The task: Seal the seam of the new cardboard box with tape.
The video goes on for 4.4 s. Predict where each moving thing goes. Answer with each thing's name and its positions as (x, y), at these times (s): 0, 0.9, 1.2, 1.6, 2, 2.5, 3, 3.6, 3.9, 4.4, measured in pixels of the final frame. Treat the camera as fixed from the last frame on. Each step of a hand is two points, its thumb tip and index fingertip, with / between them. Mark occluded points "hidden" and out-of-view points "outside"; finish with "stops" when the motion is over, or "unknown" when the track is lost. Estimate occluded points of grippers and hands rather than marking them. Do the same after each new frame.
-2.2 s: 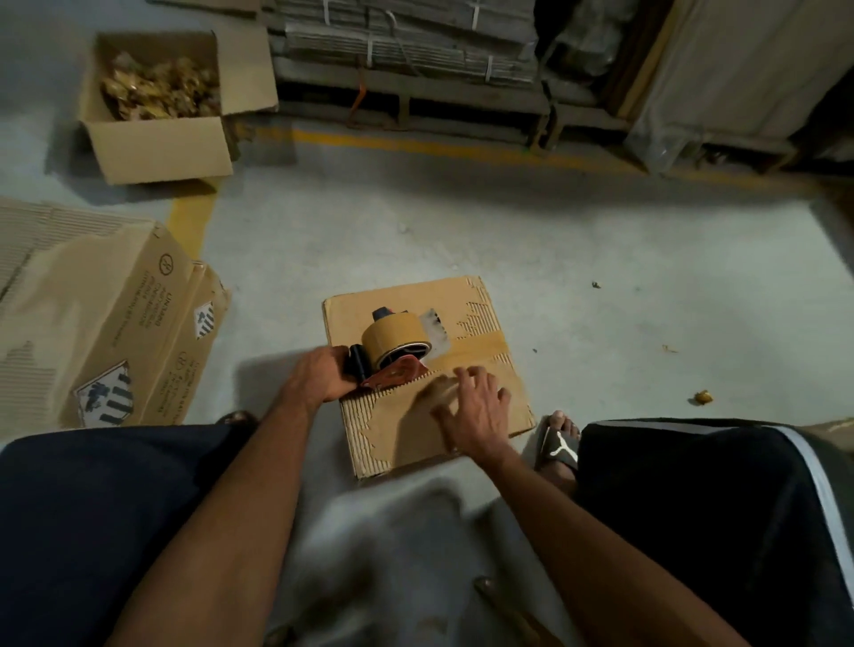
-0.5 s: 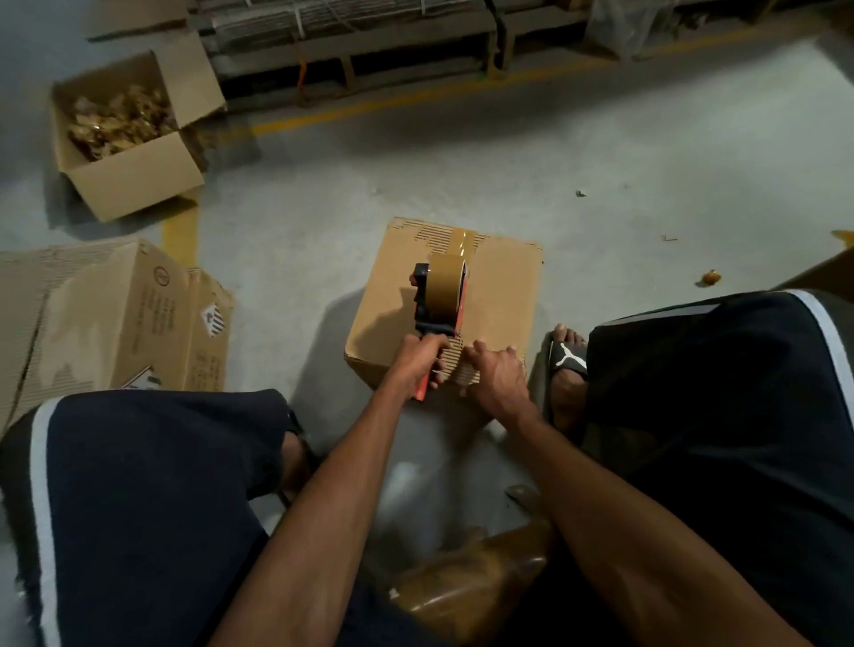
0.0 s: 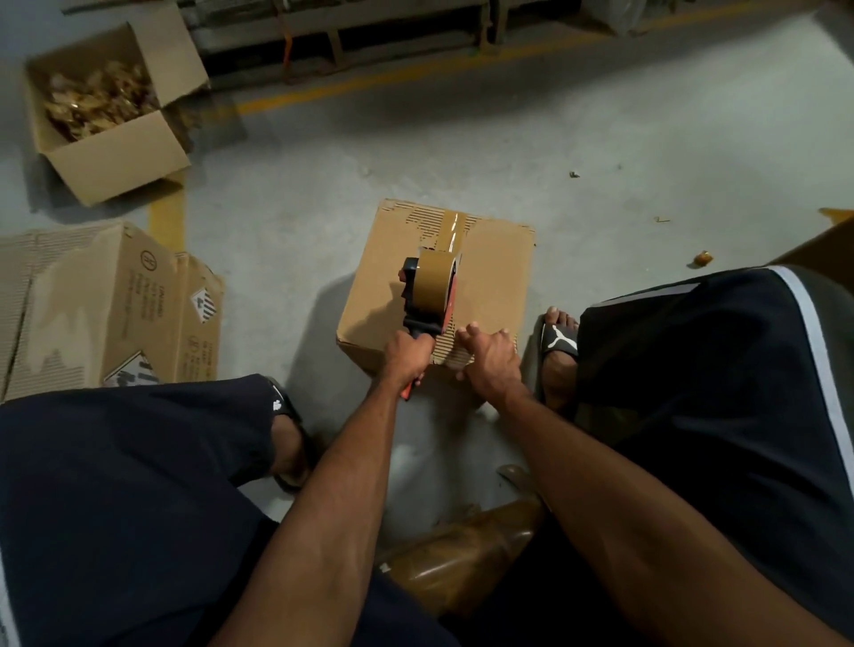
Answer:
red and black tape dispenser with brown tape: (430, 296) (418, 336) (412, 349) (412, 354) (409, 363) (408, 373) stops
left hand: (426, 343)/(429, 355) (414, 389)/(415, 395) (407, 408)/(409, 413) (408, 415)/(409, 420) (406, 426)/(407, 431) (404, 436)/(407, 440) (406, 434)/(408, 443) (406, 427)/(401, 437) (410, 419)/(396, 423) (411, 421)/(397, 422)
right hand: (458, 377)/(466, 330) (457, 376)/(470, 329) (456, 380)/(469, 334) (457, 379)/(468, 331) (457, 380)/(465, 335) (457, 379)/(467, 333) (460, 379)/(468, 333) (435, 329)/(450, 341) (393, 404)/(433, 328) (412, 407)/(439, 336)

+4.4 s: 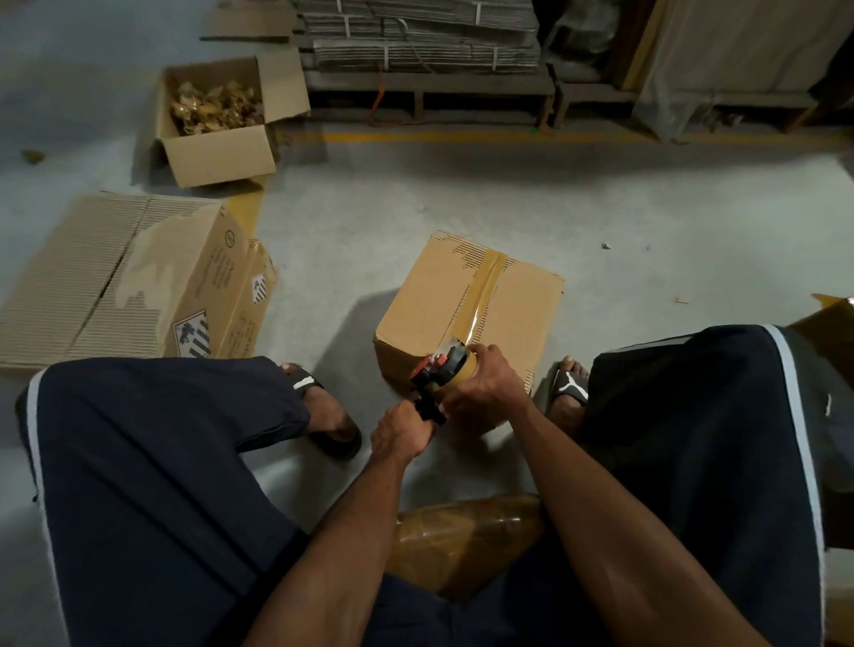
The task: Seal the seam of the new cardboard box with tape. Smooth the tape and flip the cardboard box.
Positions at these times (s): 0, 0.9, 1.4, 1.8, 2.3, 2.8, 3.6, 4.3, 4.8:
small plain cardboard box: (470, 317) (470, 317) (470, 317) (470, 317) (470, 317) (471, 321) (449, 305) (439, 304) (439, 309)
red and black tape dispenser with brown tape: (443, 374) (448, 379) (450, 382) (450, 384) (450, 386) (400, 412) (355, 376) (346, 367) (338, 369)
left hand: (430, 418)/(417, 418) (433, 420)/(419, 420) (435, 421)/(420, 418) (434, 423)/(419, 417) (432, 426)/(420, 420) (388, 436)/(372, 430) (367, 392)/(358, 404) (359, 364)/(357, 369) (371, 310)/(361, 319)
right hand: (438, 401)/(470, 349) (442, 403)/(478, 372) (444, 408)/(478, 376) (444, 408)/(478, 379) (439, 407)/(478, 382) (465, 419)/(487, 383) (428, 405)/(451, 374) (399, 405)/(415, 381) (411, 372)/(411, 359)

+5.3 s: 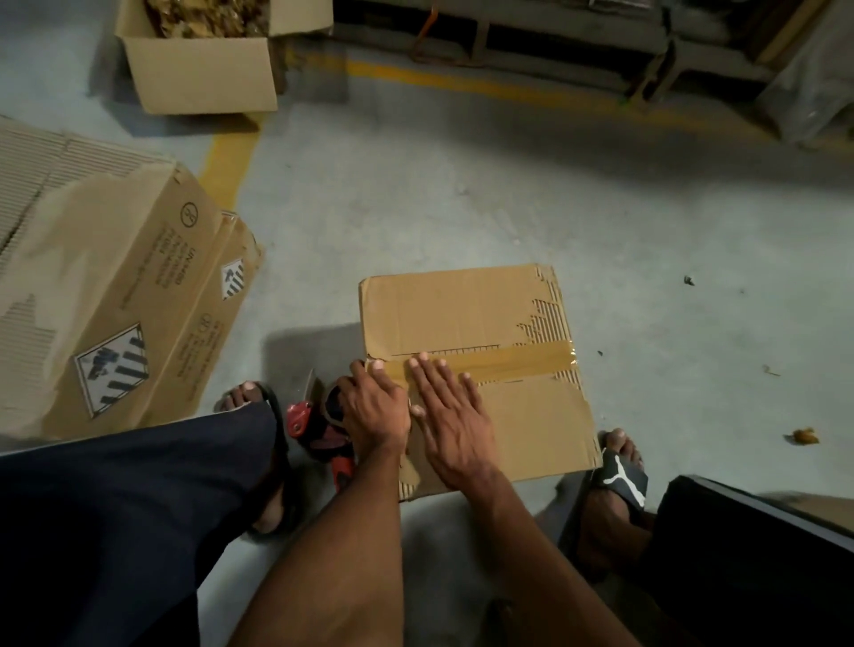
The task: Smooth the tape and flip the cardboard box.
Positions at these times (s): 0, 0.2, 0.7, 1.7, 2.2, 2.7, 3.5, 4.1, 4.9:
small plain cardboard box: (474, 376) (474, 372) (473, 372) (476, 372) (473, 371) (471, 372) (495, 413) (529, 433) (498, 414)
left hand: (375, 364)/(365, 370) (375, 363)/(365, 368) (375, 364)/(366, 369) (375, 364)/(364, 370) (375, 364)/(364, 371) (374, 363)/(361, 369) (383, 463)/(362, 466) (484, 548)/(451, 459) (412, 516)/(425, 429)
right hand: (420, 404)/(419, 361) (407, 410)/(397, 363) (430, 390)/(429, 348) (452, 397)/(466, 352) (484, 394)/(508, 352) (517, 379)/(561, 345) (543, 459)/(603, 417) (568, 559)/(597, 517) (515, 580)/(524, 498)

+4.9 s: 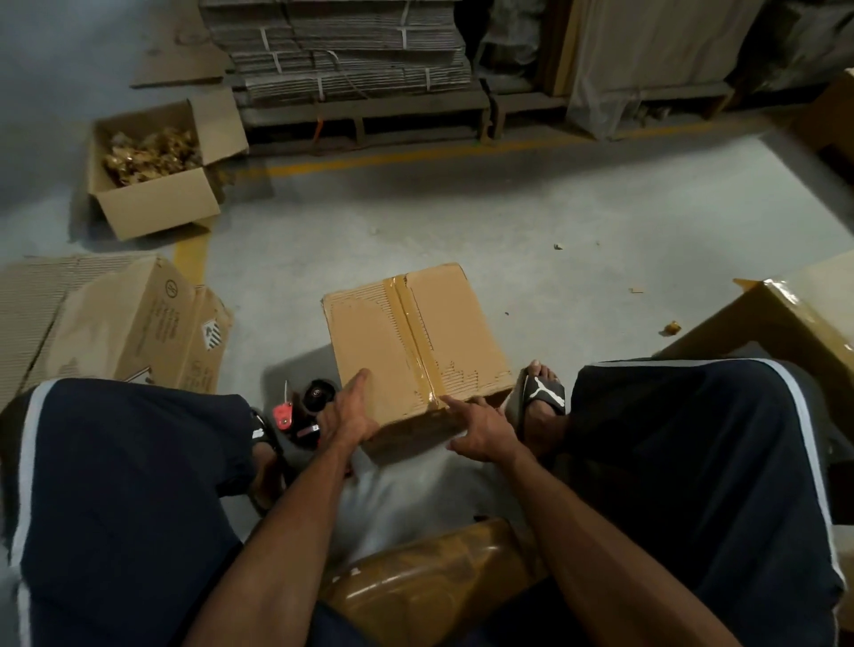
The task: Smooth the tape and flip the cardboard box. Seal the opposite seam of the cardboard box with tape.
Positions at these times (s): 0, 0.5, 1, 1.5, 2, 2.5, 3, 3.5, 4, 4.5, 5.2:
small plain cardboard box: (415, 351) (412, 352) (413, 377) (415, 379) (419, 379) (422, 379) (420, 389) stops
red and black tape dispenser with brown tape: (304, 411) (304, 411) (304, 411) (304, 411) (305, 410) (294, 394) (267, 262) (310, 153) (334, 155) (331, 163) (315, 168)
left hand: (369, 428)/(364, 369) (365, 428)/(356, 374) (355, 449)/(352, 394) (330, 406)/(334, 413) (323, 427)/(325, 429) (312, 411)/(308, 423) (306, 312)/(302, 315) (344, 181)/(331, 190) (371, 170)/(355, 183) (368, 179)/(351, 189) (346, 185)/(330, 194)
right hand: (446, 443)/(442, 393) (472, 404)/(488, 382) (492, 424)/(506, 408) (416, 412)/(423, 376) (366, 407)/(369, 369) (369, 410)/(369, 373) (348, 326)/(353, 290) (385, 202)/(392, 169) (393, 150)/(382, 150) (392, 144)/(380, 154) (419, 145)/(385, 171)

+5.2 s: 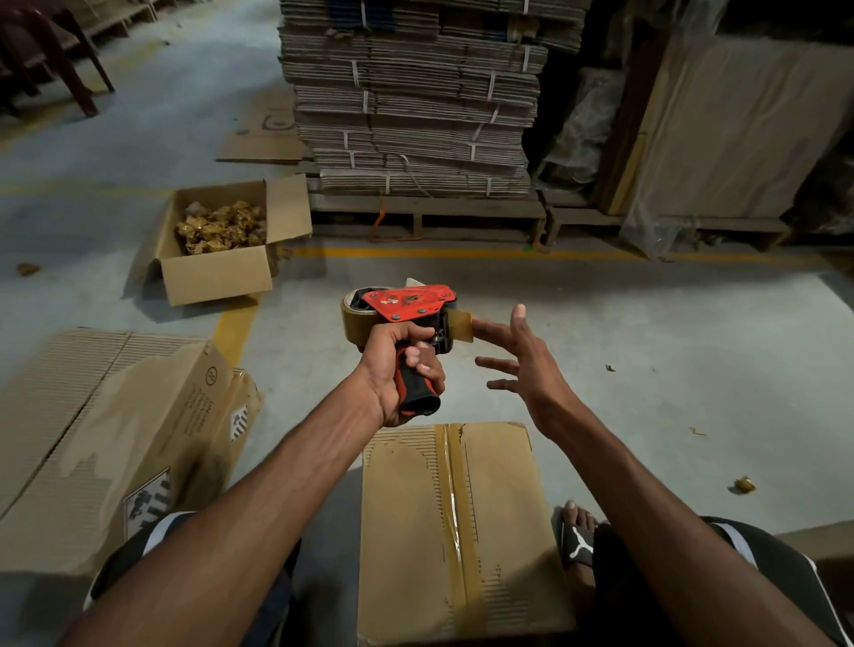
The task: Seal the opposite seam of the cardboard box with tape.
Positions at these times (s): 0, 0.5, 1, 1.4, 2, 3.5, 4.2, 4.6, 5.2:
red and black tape dispenser with brown tape: (403, 313) (404, 325) (461, 316) (468, 315) (494, 327) (470, 329) (487, 377) (487, 391) (486, 397)
left hand: (434, 337)/(418, 349) (434, 354)/(414, 363) (468, 384)/(445, 387) (466, 388)/(446, 390) (463, 389)/(451, 397) (433, 371)/(431, 386) (450, 397)/(440, 384) (452, 409)/(444, 396) (449, 411)/(443, 401)
right hand: (520, 307)/(473, 319) (539, 322)/(500, 344) (516, 354)/(483, 390) (507, 384)/(492, 391) (526, 379)/(513, 377) (558, 363)/(557, 371) (529, 401)/(553, 389) (533, 414)/(552, 403) (528, 419)/(547, 409)

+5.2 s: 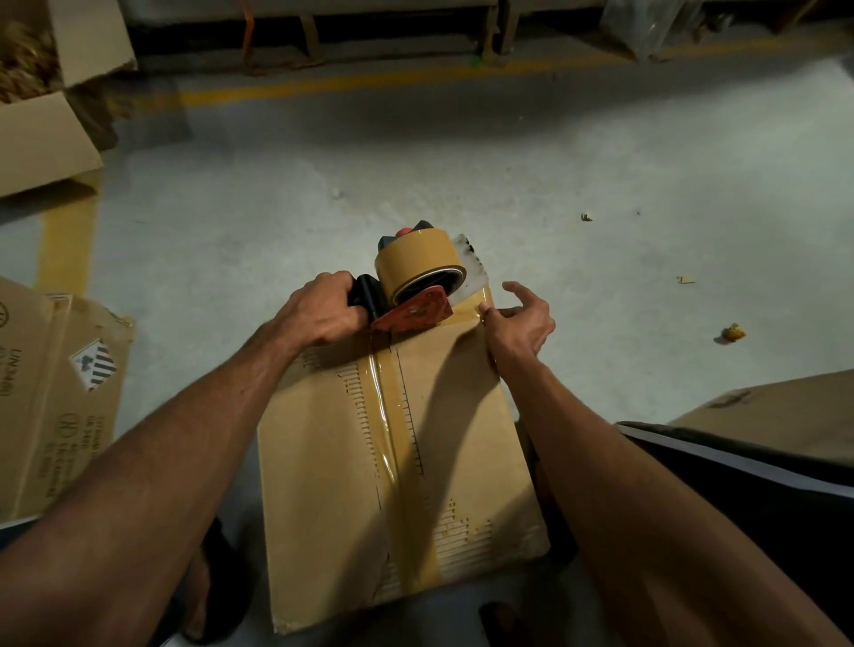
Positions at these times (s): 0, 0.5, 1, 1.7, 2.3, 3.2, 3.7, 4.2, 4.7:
small plain cardboard box: (396, 470) (396, 470) (397, 465) (352, 446) (353, 452) (351, 448) (363, 444) (344, 452) (375, 428)
red and black tape dispenser with brown tape: (418, 283) (414, 284) (414, 283) (295, 288) (287, 305) (220, 370) (210, 374) (201, 377) (223, 378)
left hand: (366, 311)/(356, 298) (367, 319)/(356, 301) (365, 319)/(357, 298) (261, 343)/(261, 336) (248, 360)/(238, 347) (161, 435)/(157, 432) (157, 440)/(137, 435) (159, 444)/(151, 442) (199, 446)/(191, 447)
right hand: (482, 303)/(508, 286) (485, 312)/(508, 322) (469, 303)/(478, 321) (343, 285)/(368, 286) (332, 286)/(364, 289) (330, 289)/(367, 289) (280, 393)/(301, 337) (187, 532)/(267, 374) (266, 515)/(291, 372)

